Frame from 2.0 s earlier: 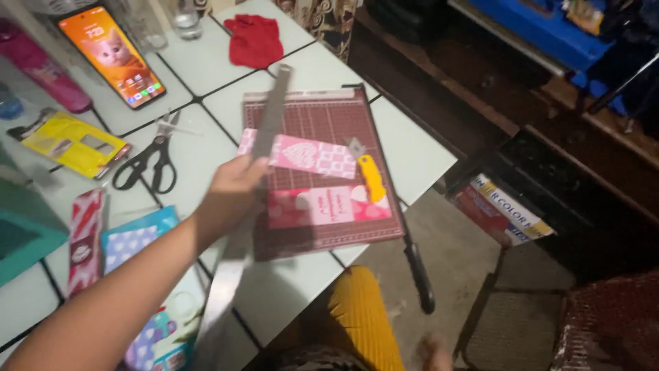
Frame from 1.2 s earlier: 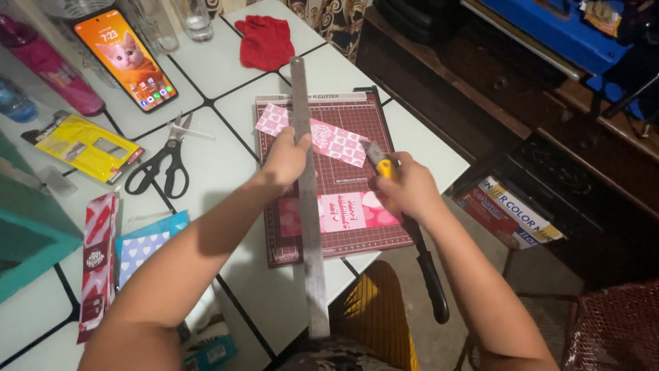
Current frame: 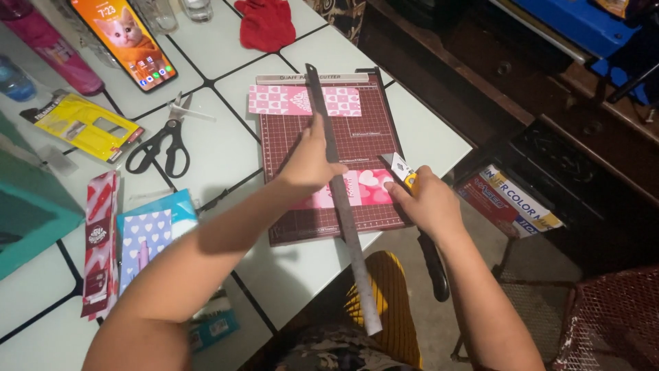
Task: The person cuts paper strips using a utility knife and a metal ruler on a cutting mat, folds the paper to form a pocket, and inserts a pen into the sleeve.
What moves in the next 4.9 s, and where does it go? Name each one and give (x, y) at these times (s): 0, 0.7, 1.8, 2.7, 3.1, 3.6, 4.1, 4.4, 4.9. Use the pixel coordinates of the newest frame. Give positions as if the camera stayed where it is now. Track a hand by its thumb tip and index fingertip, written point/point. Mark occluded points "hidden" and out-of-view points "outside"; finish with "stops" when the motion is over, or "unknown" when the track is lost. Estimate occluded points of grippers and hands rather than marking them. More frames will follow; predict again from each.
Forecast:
long metal ruler: (337, 183) (341, 197) (346, 197) (351, 206) stops
yellow utility knife: (408, 178) (407, 179) (408, 177) (399, 185) (398, 184) (397, 187) (396, 188) stops
left hand: (347, 171)/(318, 120) (357, 244)/(342, 167) (348, 264)/(373, 233) (353, 223)/(343, 171) (366, 227)/(349, 172) (366, 232)/(348, 171) (366, 235)/(348, 171) (366, 236)/(347, 171) (363, 238)/(345, 172)
right hand: (388, 186)/(415, 182) (386, 186)/(414, 182) (403, 173)/(403, 173) (393, 182)/(389, 173) (396, 185)/(392, 174) (393, 187)/(389, 177) (392, 189)/(387, 177) stops

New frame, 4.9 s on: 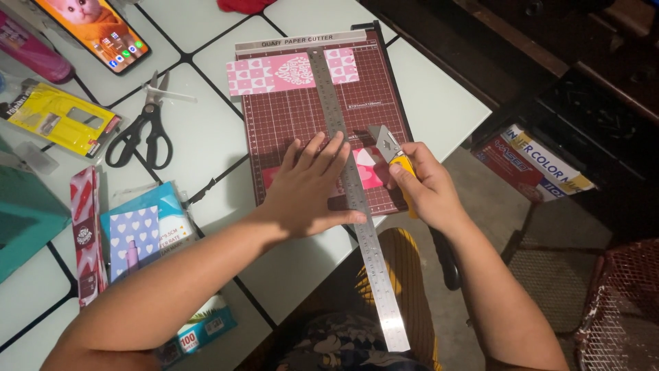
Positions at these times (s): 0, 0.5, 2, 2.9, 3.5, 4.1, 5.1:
yellow utility knife: (399, 165) (408, 161) (395, 182) (393, 182) (388, 184) (385, 185) (382, 191)
right hand: (394, 166)/(390, 155) (400, 159)/(396, 146) (395, 187)/(388, 158) (391, 187)/(387, 161) (385, 186)/(387, 162) (384, 184)/(387, 160) (373, 180)/(372, 168)

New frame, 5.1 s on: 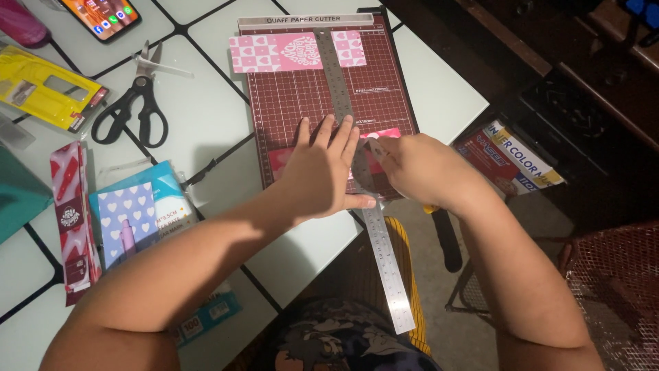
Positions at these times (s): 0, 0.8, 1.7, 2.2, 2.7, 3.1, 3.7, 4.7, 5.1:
yellow utility knife: (393, 172) (388, 177) (382, 178) (380, 178) (380, 179) (378, 180) (379, 181) (381, 189) (381, 189)
right hand: (387, 161)/(382, 149) (378, 169)/(385, 152) (378, 180)/(383, 155) (378, 181)/(384, 156) (376, 184)/(382, 156) (375, 186)/(382, 154) (375, 188)/(383, 154) (379, 196)/(387, 164) (377, 197)/(385, 165)

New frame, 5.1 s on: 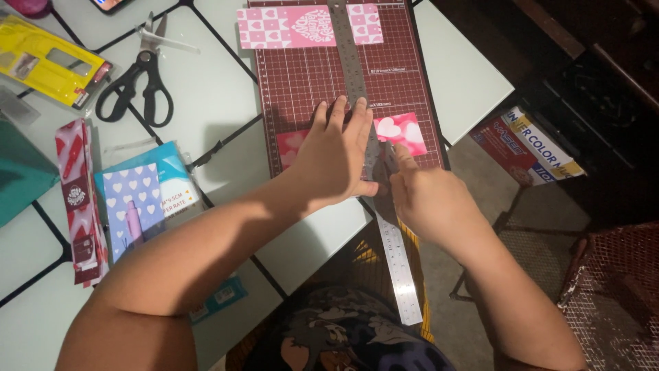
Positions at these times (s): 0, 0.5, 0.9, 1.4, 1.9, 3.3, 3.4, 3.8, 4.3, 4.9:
yellow utility knife: (396, 175) (401, 173) (410, 173) (421, 173) (440, 147) (418, 165) (418, 165) (414, 167) (409, 167) (408, 168)
left hand: (375, 188)/(365, 116) (380, 190)/(366, 114) (384, 196)/(368, 110) (372, 200)/(365, 114) (381, 198)/(368, 111) (394, 182)/(374, 108) (393, 181)/(374, 109) (386, 181)/(371, 109) (383, 179)/(371, 108) (381, 173)/(373, 105)
right hand: (392, 183)/(402, 149) (398, 183)/(403, 148) (404, 182)/(400, 155) (417, 172)/(402, 147) (440, 136)/(432, 109) (417, 159)/(409, 143) (416, 159)/(408, 142) (410, 160)/(406, 143) (406, 166)/(406, 144) (407, 166)/(405, 144)

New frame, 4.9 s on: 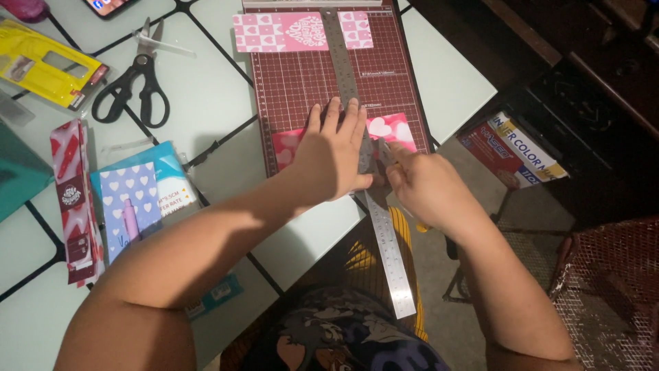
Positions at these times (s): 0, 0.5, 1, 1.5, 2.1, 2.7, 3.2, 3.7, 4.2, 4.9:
long metal ruler: (362, 153) (363, 153) (363, 152) (359, 152) (360, 155) (373, 156) (377, 155) (378, 154) (365, 161) (365, 161)
yellow utility knife: (395, 173) (402, 168) (411, 152) (417, 148) (438, 134) (445, 119) (459, 133) (535, 112) (617, 132) (504, 140)
red-pink heart-print paper strip: (343, 142) (343, 142) (343, 142) (343, 142) (351, 154) (362, 150) (377, 148) (430, 133) (428, 156) (398, 167)
left hand: (370, 179)/(361, 114) (377, 179)/(361, 112) (383, 182)/(365, 114) (381, 181)/(366, 119) (378, 195)/(376, 143) (379, 191)/(376, 139) (369, 195)/(391, 178) (380, 212)/(401, 191) (427, 168)/(453, 93) (424, 152)/(436, 127)
right hand: (394, 171)/(392, 150) (400, 162)/(394, 143) (410, 138)/(399, 115) (413, 142)/(401, 117) (413, 143)/(438, 124) (415, 134)/(453, 106) (431, 150)/(459, 121) (495, 126)/(507, 96) (524, 149)/(581, 148) (466, 146)/(465, 115)

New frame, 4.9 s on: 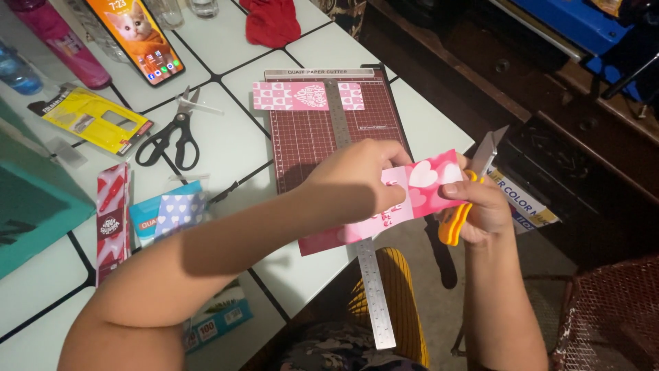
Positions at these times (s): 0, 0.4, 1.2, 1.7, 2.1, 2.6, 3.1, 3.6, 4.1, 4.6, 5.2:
yellow utility knife: (470, 185) (457, 184) (458, 178) (485, 198) (488, 194) (481, 196) (459, 179) (473, 172) (421, 162) (400, 165) (402, 166)
red-pink heart-print paper strip: (383, 206) (378, 204) (374, 188) (387, 173) (386, 181) (380, 188) (364, 192) (399, 164) (352, 171) (334, 171) (334, 171)
left hand: (398, 192)/(409, 173) (400, 197)/(399, 187) (396, 178)/(396, 172) (398, 180)/(403, 172) (399, 211)/(393, 209) (402, 205)/(412, 197) (382, 193)/(391, 181) (353, 224)/(376, 209) (343, 229)/(366, 218) (340, 244)/(362, 206) (364, 212)/(350, 156)
right hand: (440, 191)/(437, 165) (431, 185)/(428, 164) (421, 176)/(443, 180) (452, 192)/(480, 193) (450, 200)/(466, 204) (438, 200)/(462, 204) (418, 178)/(444, 183) (447, 170)/(460, 168) (393, 169)/(405, 152) (378, 172)/(393, 160) (381, 173)/(396, 156)

